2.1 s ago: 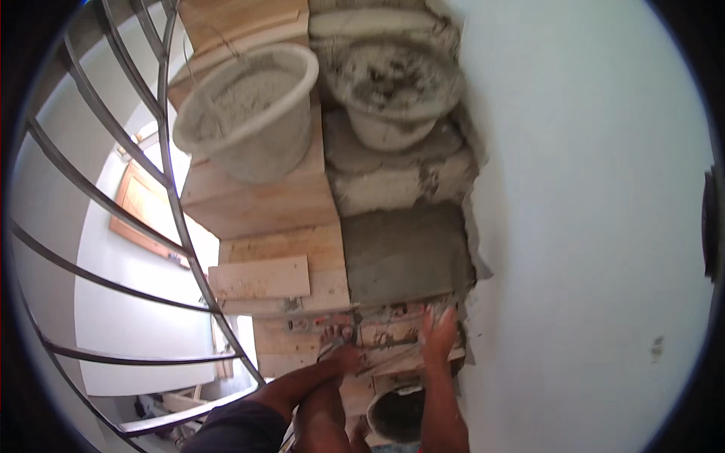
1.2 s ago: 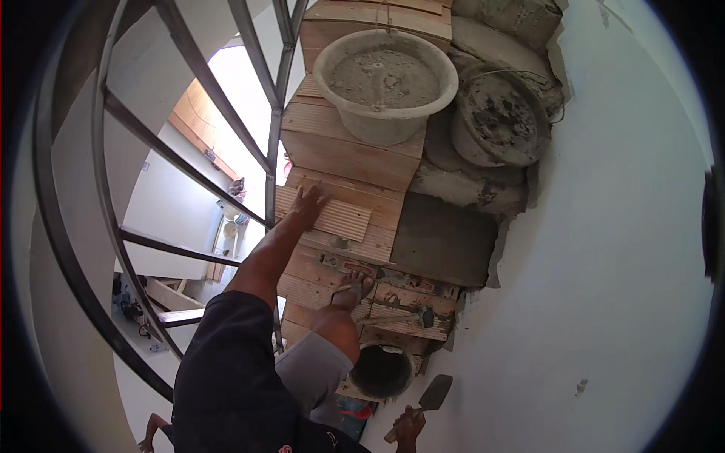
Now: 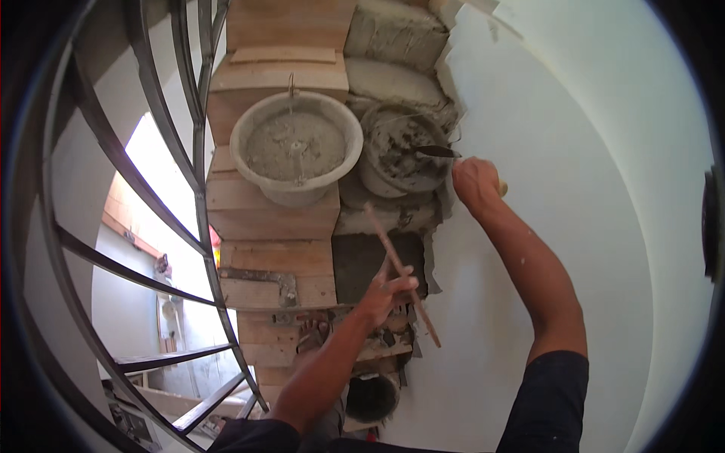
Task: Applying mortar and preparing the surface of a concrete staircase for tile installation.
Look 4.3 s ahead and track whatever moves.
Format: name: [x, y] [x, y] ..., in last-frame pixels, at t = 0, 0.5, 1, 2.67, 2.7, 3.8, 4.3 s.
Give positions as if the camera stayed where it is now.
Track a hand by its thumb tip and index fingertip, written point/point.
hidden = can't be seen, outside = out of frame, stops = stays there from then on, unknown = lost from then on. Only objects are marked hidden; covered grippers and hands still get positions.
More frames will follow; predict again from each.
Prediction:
rectangular wood-look tile: [403, 275] [411, 237] [418, 236] [404, 263] [403, 265] [396, 258] [403, 261]
steel mortar trowel: [447, 154] [426, 171] [424, 168] [439, 200] [438, 204] [455, 207] [444, 214]
left hand: [414, 279]/[396, 253] [420, 240]/[413, 229] [428, 239]/[410, 226] [378, 245]/[416, 246] [375, 245]/[415, 245] [358, 239]/[411, 236] [377, 247]/[415, 247]
right hand: [463, 177]/[463, 175] [455, 183]/[454, 186] [439, 179]/[456, 187] [448, 241]/[451, 238] [446, 247]/[451, 241] [453, 246]/[460, 231] [475, 218]/[484, 240]

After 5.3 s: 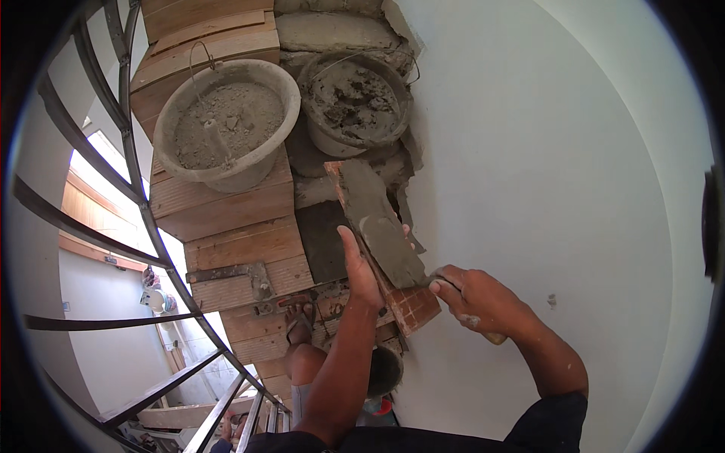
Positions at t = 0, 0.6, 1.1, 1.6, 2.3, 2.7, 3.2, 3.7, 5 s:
rectangular wood-look tile: [383, 247] [378, 248] [387, 255] [371, 267] [364, 252] [375, 257] [372, 257] [363, 258] [378, 260]
steel mortar trowel: [410, 272] [432, 322] [464, 267] [410, 211] [406, 174] [403, 188] [438, 162] [398, 233] [421, 212]
left hand: [340, 229]/[392, 214] [339, 225]/[388, 211] [353, 224]/[393, 220] [331, 238]/[390, 232] [320, 229]/[377, 218] [338, 232]/[393, 227] [331, 237]/[390, 230] [333, 259]/[359, 231] [348, 262]/[387, 247]
right hand: [439, 282]/[450, 290] [467, 342]/[472, 331] [500, 290]/[489, 285] [446, 222]/[440, 224] [450, 178]/[445, 188] [444, 185]/[452, 195] [473, 184]/[478, 189] [437, 267]/[444, 247] [454, 231]/[461, 223]

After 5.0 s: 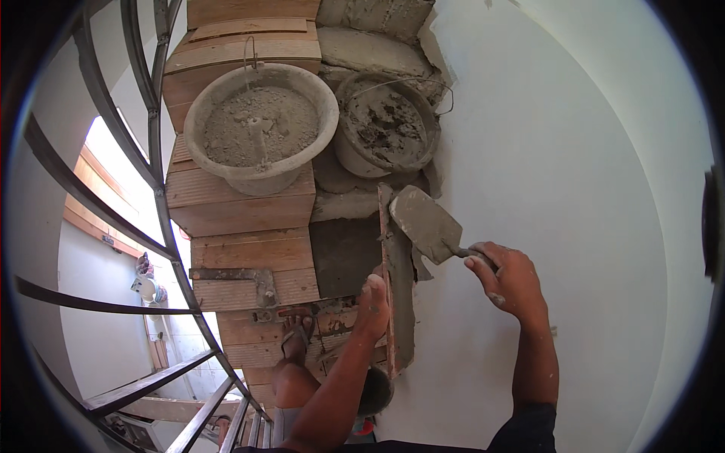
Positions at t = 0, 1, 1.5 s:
steel mortar trowel: [442, 239] [439, 190] [454, 214]
left hand: [366, 280]/[401, 269] [401, 280]/[390, 260] [424, 278]/[398, 252]
right hand: [472, 260]/[477, 253] [470, 232]/[480, 216] [484, 245]/[495, 232]

